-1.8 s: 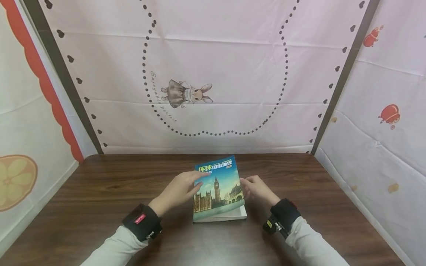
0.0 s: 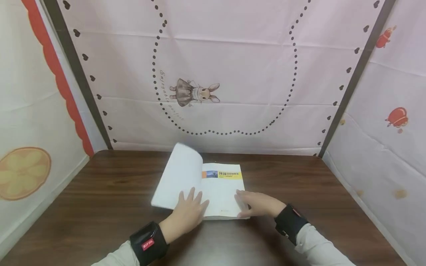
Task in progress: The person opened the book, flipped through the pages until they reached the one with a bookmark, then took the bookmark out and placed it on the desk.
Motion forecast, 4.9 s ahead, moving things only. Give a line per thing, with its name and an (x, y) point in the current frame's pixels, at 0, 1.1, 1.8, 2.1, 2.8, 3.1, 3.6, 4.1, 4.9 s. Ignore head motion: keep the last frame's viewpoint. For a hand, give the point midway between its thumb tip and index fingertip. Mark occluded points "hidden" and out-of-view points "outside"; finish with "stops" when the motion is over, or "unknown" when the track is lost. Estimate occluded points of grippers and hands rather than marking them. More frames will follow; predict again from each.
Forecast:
left hand: (200, 207) (202, 212) (185, 186) (171, 173) (191, 206) (190, 202) (191, 214) (196, 206) (172, 171)
right hand: (228, 204) (232, 191) (225, 189) (226, 205) (228, 204) (228, 203) (231, 196) (218, 184) (229, 203)

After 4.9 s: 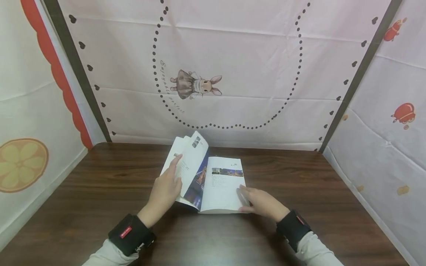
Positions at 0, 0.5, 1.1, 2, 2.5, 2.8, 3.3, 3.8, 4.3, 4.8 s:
left hand: (173, 166) (185, 188) (189, 198) (201, 201) (198, 196) (191, 183) (178, 171) (192, 199) (192, 197) (200, 199)
right hand: (230, 198) (231, 201) (234, 197) (226, 180) (219, 175) (223, 187) (225, 199) (226, 199) (229, 197) (221, 182)

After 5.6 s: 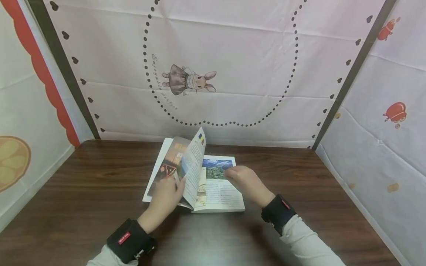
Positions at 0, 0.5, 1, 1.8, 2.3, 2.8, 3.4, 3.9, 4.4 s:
cream paper bookmark with tan illustration: (202, 189) (202, 189) (202, 189) (201, 188) (210, 182) (255, 184) (259, 188) (259, 184) (259, 184)
left hand: (175, 180) (161, 172) (178, 196) (177, 200) (177, 199) (177, 198) (178, 198) (184, 202) (191, 199)
right hand: (216, 178) (219, 197) (219, 196) (194, 188) (204, 185) (247, 185) (245, 180) (217, 197) (219, 198)

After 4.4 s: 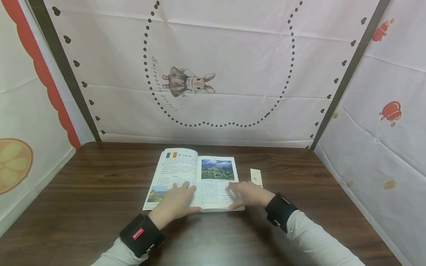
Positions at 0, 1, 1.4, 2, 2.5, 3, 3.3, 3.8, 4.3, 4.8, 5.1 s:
left hand: (191, 199) (192, 196) (177, 179) (171, 181) (183, 195) (190, 198) (195, 198) (179, 183) (161, 176) (183, 196) (182, 196)
right hand: (219, 198) (208, 181) (213, 184) (218, 198) (222, 201) (216, 187) (208, 180) (215, 180) (220, 198) stops

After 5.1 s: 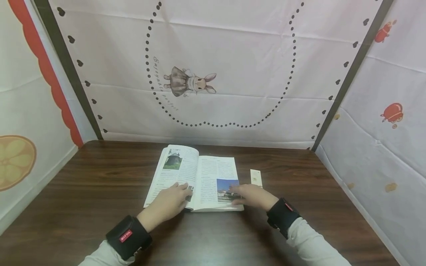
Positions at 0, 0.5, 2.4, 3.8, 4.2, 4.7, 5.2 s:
left hand: (182, 195) (188, 197) (174, 181) (194, 198) (187, 190) (161, 168) (180, 185)
right hand: (221, 197) (224, 189) (221, 197) (214, 176) (217, 169) (219, 196) (221, 197)

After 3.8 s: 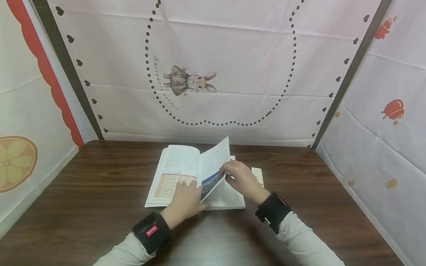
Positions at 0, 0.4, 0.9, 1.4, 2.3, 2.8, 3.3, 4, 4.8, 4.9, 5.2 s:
left hand: (196, 197) (189, 189) (162, 167) (181, 183) (194, 195) (200, 191) (189, 179) (163, 168) (182, 189) (182, 187) (183, 193)
right hand: (215, 174) (218, 168) (221, 194) (223, 195) (228, 188) (223, 180) (222, 172) (218, 187) (219, 194) (217, 192) (211, 186)

